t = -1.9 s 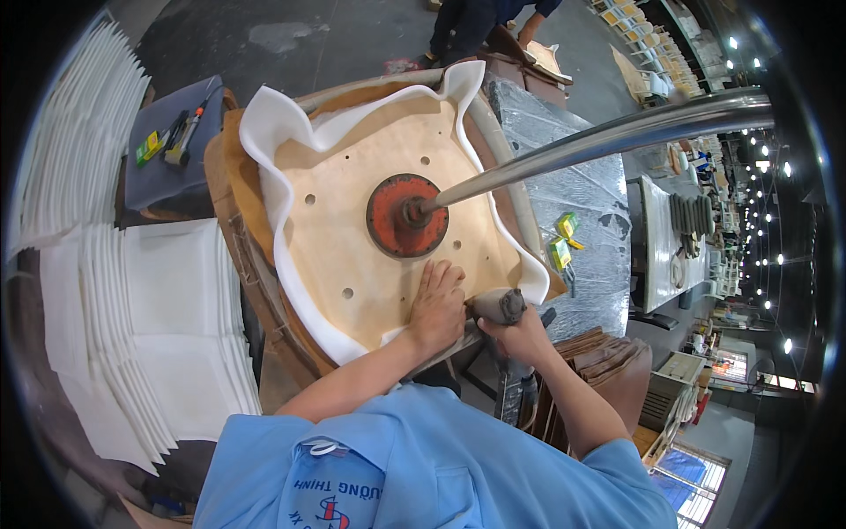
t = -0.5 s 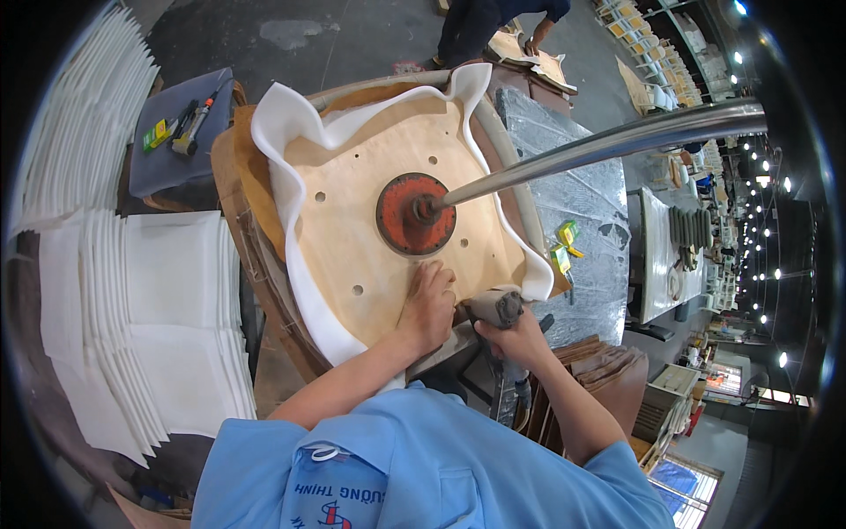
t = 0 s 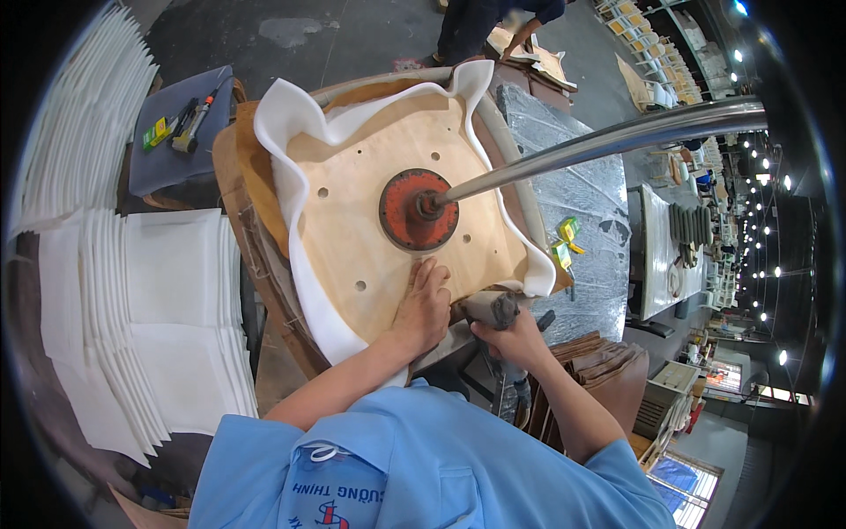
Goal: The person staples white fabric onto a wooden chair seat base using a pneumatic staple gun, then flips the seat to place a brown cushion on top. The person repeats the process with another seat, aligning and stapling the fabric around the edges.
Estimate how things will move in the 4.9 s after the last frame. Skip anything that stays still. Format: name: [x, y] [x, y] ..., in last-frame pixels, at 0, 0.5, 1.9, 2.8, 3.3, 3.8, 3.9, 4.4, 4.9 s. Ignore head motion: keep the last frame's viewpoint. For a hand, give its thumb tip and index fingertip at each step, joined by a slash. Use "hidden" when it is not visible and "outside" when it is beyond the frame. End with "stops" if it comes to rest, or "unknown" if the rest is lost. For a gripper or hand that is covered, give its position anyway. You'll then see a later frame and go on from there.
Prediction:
pneumatic staple gun: [493, 313] [492, 317] [521, 383] [484, 369] [483, 370] [502, 356] [501, 359] [498, 333] [500, 314]
left hand: [448, 306]/[444, 300] [437, 317]/[435, 299] [427, 340]/[422, 326] [343, 345]/[344, 325] [314, 328]/[309, 315] [444, 325]/[440, 317] [444, 317]/[441, 313] [456, 310]/[445, 308] [453, 293]/[446, 292]
right hand: [474, 324]/[475, 317] [469, 329]/[473, 321] [505, 378]/[520, 365] [465, 374]/[482, 347] [463, 370]/[488, 345] [482, 356]/[505, 332] [482, 358]/[504, 334] [479, 341]/[485, 330] [480, 322]/[485, 317]

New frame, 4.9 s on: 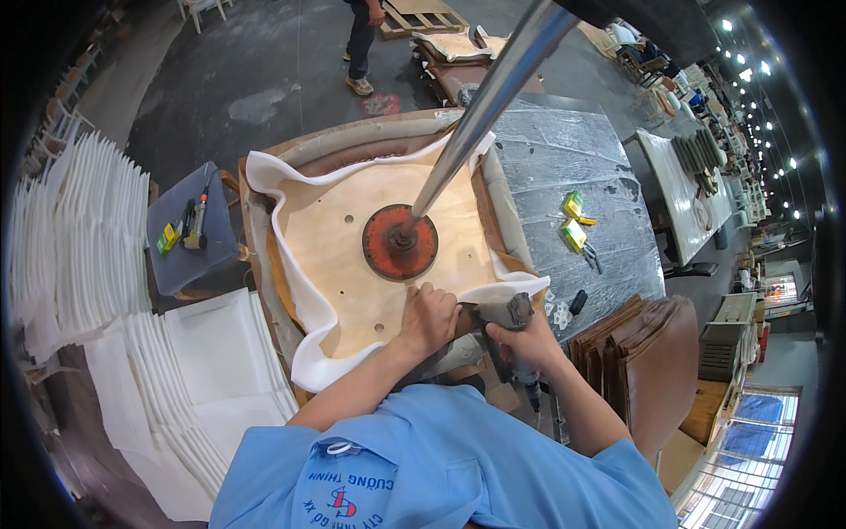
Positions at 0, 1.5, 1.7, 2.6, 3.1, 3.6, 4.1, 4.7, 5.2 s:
pneumatic staple gun: [505, 315] [499, 343] [497, 333] [488, 317] [489, 316] [499, 327] [506, 315] [510, 330] [466, 336]
left hand: [458, 308]/[451, 309] [456, 323]/[447, 321] [457, 319]/[447, 319] [456, 317]/[448, 313] [457, 318]/[451, 316] [441, 335]/[436, 324] [428, 347]/[421, 345] [430, 336]/[420, 334] [432, 329]/[423, 331]
right hand: [486, 328]/[493, 321] [478, 355]/[485, 345] [475, 346]/[484, 339] [469, 329]/[478, 324] [468, 328]/[476, 322] [479, 341]/[486, 323] [485, 330]/[494, 311] [486, 344]/[495, 331] [443, 351]/[452, 341]

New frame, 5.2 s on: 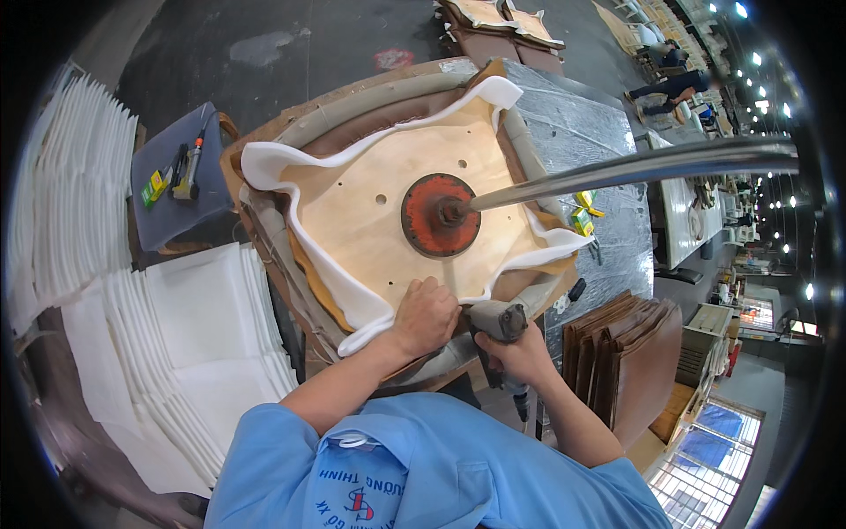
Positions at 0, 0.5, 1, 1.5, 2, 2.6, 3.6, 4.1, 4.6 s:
pneumatic staple gun: [498, 323] [494, 323] [492, 321] [550, 302] [538, 277] [534, 278] [536, 278] [532, 277] [535, 283]
left hand: [460, 311]/[450, 312] [460, 311]/[451, 312] [458, 310]/[451, 311] [497, 285]/[481, 275] [492, 281]/[485, 279] [496, 279]/[490, 276] [497, 283]/[490, 281] stops
right hand: [476, 337]/[481, 326] [474, 338]/[480, 321] [471, 334]/[480, 315] [530, 314]/[534, 306] [524, 292]/[526, 284] [521, 296]/[521, 281] [524, 296]/[524, 280] [518, 290]/[517, 266] [522, 302]/[522, 283]

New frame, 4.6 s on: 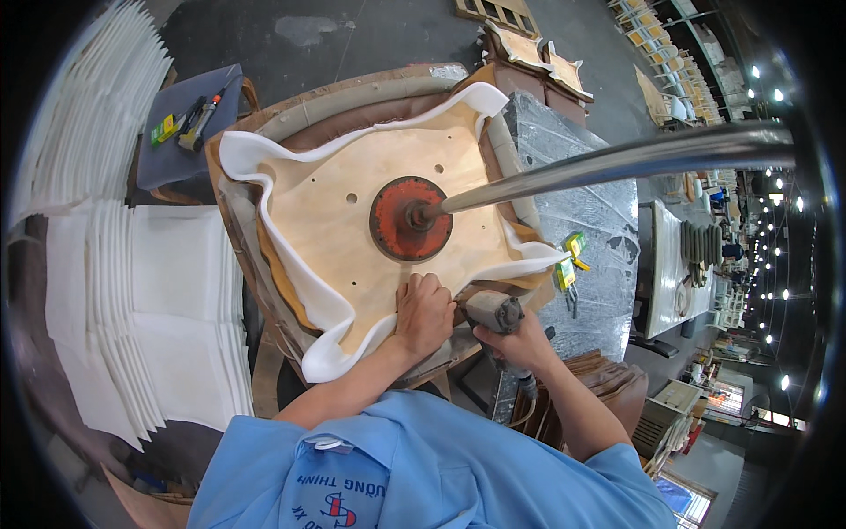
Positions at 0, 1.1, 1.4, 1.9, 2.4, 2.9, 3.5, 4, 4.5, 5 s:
pneumatic staple gun: [493, 315] [496, 326] [491, 327] [485, 323] [486, 324] [480, 322] [479, 328] [476, 324] [470, 330] [473, 343]
left hand: [454, 306]/[449, 305] [449, 318]/[443, 313] [450, 315]/[443, 314] [447, 313]/[441, 315] [443, 312]/[439, 307] [427, 305]/[428, 302] [437, 309]/[434, 307] [426, 303]/[427, 299] [432, 309]/[430, 309] [369, 329]/[378, 313]
right hand: [475, 331]/[480, 312] [475, 341]/[482, 322] [470, 343]/[477, 321] [466, 340]/[474, 315] [466, 341]/[472, 322] [462, 336]/[469, 315] [457, 343]/[464, 324] [454, 340]/[461, 322] [448, 345]/[456, 328] [449, 357]/[461, 325]

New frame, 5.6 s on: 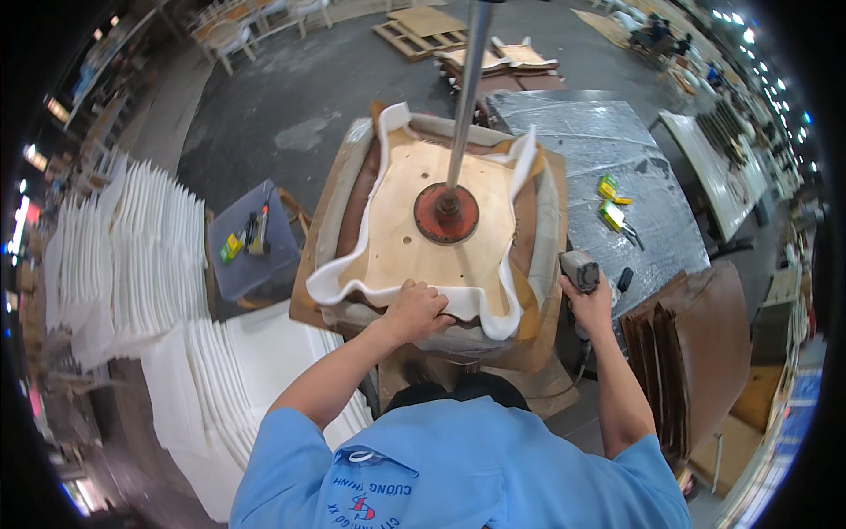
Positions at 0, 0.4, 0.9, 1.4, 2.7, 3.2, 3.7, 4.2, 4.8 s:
pneumatic staple gun: [580, 275] [590, 367] [553, 382] [526, 351] [541, 291] [536, 284] [544, 309] [555, 284] [521, 311]
left hand: [450, 321]/[439, 311] [404, 320]/[392, 313] [475, 337]/[465, 324] [489, 320]/[477, 314] [511, 295]/[504, 296] [511, 293]/[506, 295] [460, 340]/[453, 325] [473, 323]/[465, 321] [481, 311]/[475, 312]
right hand: [563, 280]/[578, 258] [576, 359]/[585, 356] [532, 388]/[550, 363] [506, 357]/[519, 340] [524, 299]/[531, 300] [521, 295]/[529, 292] [524, 317]/[536, 298] [536, 294]/[548, 272] [501, 325]/[508, 306]

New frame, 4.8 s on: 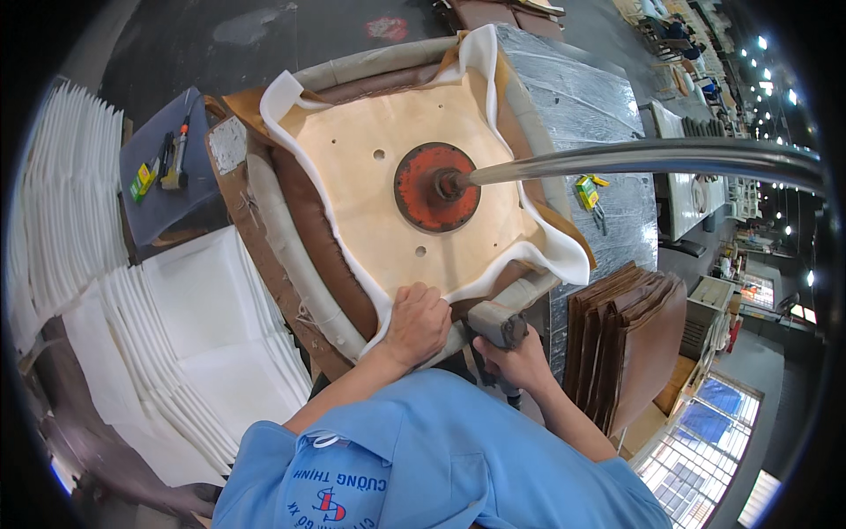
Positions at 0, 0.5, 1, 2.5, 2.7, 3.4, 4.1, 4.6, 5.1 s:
pneumatic staple gun: [497, 328] [487, 316] [506, 321] [535, 269] [532, 274] [529, 266] [526, 276] [525, 283] [523, 284]
left hand: [450, 313]/[442, 315] [451, 314]/[446, 315] [453, 303]/[448, 297] [496, 271]/[490, 266] [497, 272]/[492, 266] [496, 273]/[490, 270] [490, 279]/[485, 272] [485, 282]/[481, 273] [478, 288]/[471, 279]
right hand: [475, 344]/[481, 313] [467, 332]/[474, 306] [484, 335]/[493, 307] [517, 287]/[525, 277] [517, 292]/[522, 280] [513, 285]/[520, 274] [508, 292]/[516, 275] [505, 300]/[509, 285] [506, 301]/[511, 287]

